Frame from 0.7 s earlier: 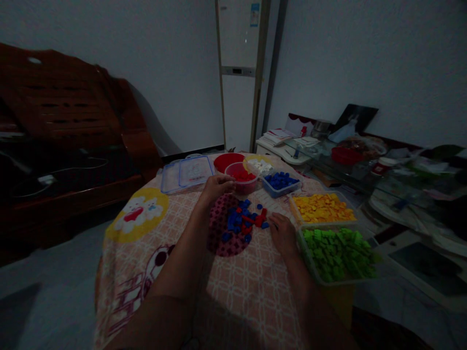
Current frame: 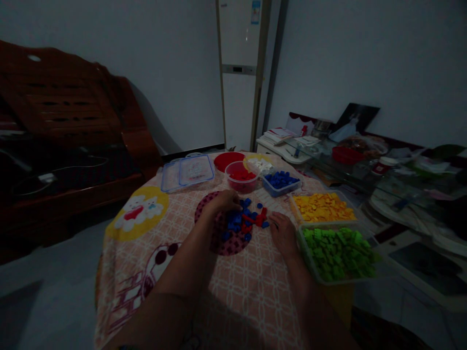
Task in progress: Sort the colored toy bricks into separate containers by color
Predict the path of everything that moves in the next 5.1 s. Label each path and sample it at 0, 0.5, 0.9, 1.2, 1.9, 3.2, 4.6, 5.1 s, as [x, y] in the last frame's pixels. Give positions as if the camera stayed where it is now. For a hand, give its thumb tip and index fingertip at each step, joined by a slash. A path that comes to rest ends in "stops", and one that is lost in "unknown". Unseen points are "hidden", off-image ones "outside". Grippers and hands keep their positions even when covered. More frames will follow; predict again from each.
red toy brick: [239, 207] [238, 190] hidden hidden hidden hidden hidden hidden
red toy brick: hidden hidden hidden hidden [256, 208] [249, 182] hidden hidden
left hand: [239, 210]/[238, 210] [240, 191]/[237, 191] [237, 175]/[233, 165] [258, 200]/[261, 196] [253, 205]/[258, 204] [250, 187]/[250, 181] [261, 218]/[265, 219] [263, 215]/[266, 216]
right hand: [271, 221]/[266, 218] [271, 221]/[266, 217] [270, 221]/[266, 218] [270, 221]/[266, 218] [271, 221]/[266, 218] [270, 220]/[266, 216] [262, 225]/[262, 219] [267, 223]/[263, 217]

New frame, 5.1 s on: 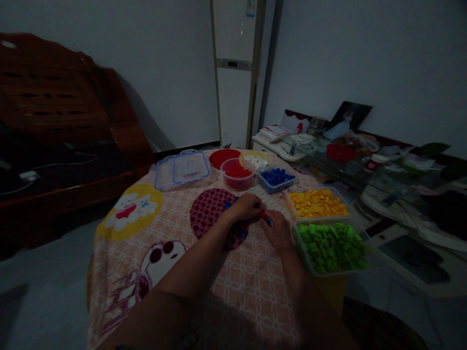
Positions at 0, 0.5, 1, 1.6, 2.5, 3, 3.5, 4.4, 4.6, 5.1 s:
red toy brick: [261, 208] [261, 208] [261, 208] [262, 209] [235, 176] hidden hidden hidden hidden hidden
left hand: [259, 211]/[262, 213] [262, 210]/[263, 209] [236, 175]/[232, 163] [260, 211]/[265, 212] [239, 179]/[237, 172] [254, 195]/[258, 190] [260, 218]/[265, 217] [237, 177]/[237, 169] [238, 179]/[240, 174] [247, 196]/[251, 195]
right hand: [263, 220]/[259, 214] [267, 215]/[263, 212] [265, 216]/[262, 214] [267, 217]/[262, 215] [267, 218]/[261, 216] [268, 217]/[263, 215] [270, 216]/[264, 215] [254, 223]/[247, 215] [241, 230]/[234, 220] [267, 215]/[262, 208]

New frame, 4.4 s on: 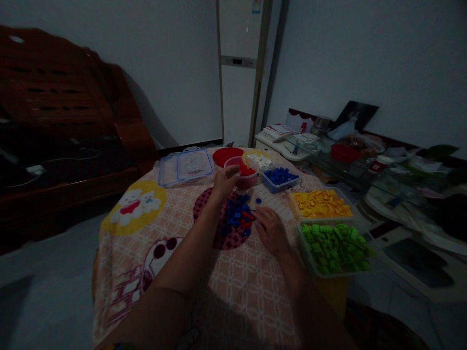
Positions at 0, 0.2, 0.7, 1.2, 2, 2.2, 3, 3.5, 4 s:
red toy brick: hidden hidden hidden hidden hidden hidden hidden [244, 206] [250, 197]
left hand: [240, 176]/[240, 167] [241, 177]/[243, 173] [250, 194]/[254, 193] [261, 212]/[265, 210] [237, 174]/[235, 167] [240, 175]/[236, 164] [243, 184]/[244, 183] [235, 210]/[243, 203] [244, 199]/[249, 198]
right hand: [257, 222]/[250, 213] [243, 228]/[236, 218] [269, 214]/[264, 207] [272, 214]/[268, 209] [271, 216]/[265, 209] [259, 218]/[253, 209] [252, 219]/[251, 206] [268, 215]/[261, 208] [276, 219]/[267, 209]

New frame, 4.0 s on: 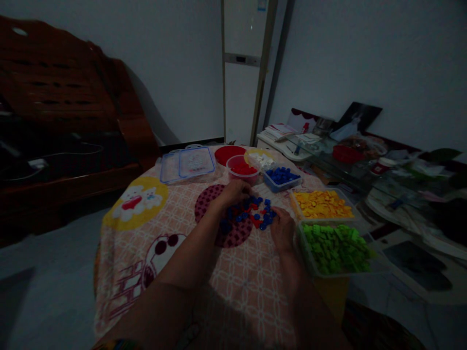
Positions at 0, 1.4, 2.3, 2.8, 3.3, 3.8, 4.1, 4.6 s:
red toy brick: [251, 195] [250, 184] [249, 178] hidden hidden hidden hidden hidden
red toy brick: [261, 209] [261, 209] [261, 209] [261, 209] [261, 209] [262, 209] [263, 208] [254, 183]
left hand: [246, 198]/[251, 197] [250, 187]/[252, 186] [251, 181]/[251, 179] [239, 171]/[237, 159] [250, 179]/[252, 168] [263, 211]/[263, 210] [262, 211]/[264, 211] [256, 184]/[254, 183]

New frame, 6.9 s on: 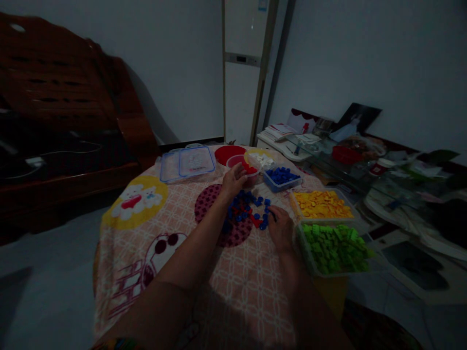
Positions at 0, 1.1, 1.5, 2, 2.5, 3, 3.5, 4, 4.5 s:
red toy brick: hidden [254, 207] [243, 179] hidden hidden hidden hidden hidden hidden
red toy brick: [257, 223] [257, 223] [257, 223] [257, 223] [258, 219] [262, 206] [260, 190] hidden hidden
left hand: [248, 177]/[243, 163] [253, 209]/[255, 208] [246, 179]/[242, 179] [243, 175]/[240, 170] [254, 228]/[262, 222] [259, 210]/[261, 208] [260, 192]/[260, 190] [254, 184]/[255, 175] [239, 209]/[244, 208]

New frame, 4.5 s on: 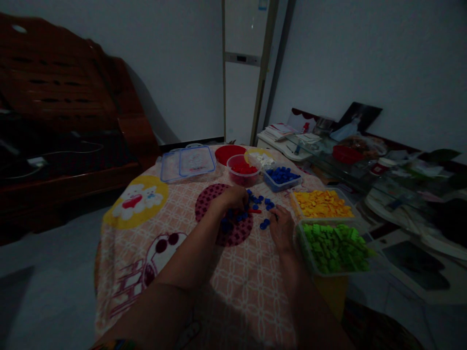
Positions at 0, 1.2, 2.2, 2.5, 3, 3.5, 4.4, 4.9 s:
red toy brick: [258, 212] [258, 212] [257, 211] [255, 210] [242, 176] hidden hidden hidden
red toy brick: hidden hidden hidden hidden hidden hidden [245, 205] [251, 194]
left hand: [239, 209]/[245, 208] [243, 175]/[237, 157] [253, 210]/[255, 211] [254, 213]/[253, 213] [243, 176]/[243, 177] [230, 170]/[230, 166] [240, 207]/[244, 207] [248, 197]/[250, 197]
right hand: [273, 215]/[267, 212] [274, 215]/[268, 212] [273, 215]/[267, 212] [273, 215]/[267, 212] [273, 216]/[267, 212] [273, 215]/[267, 210] [261, 217]/[255, 218] [260, 216]/[254, 217]

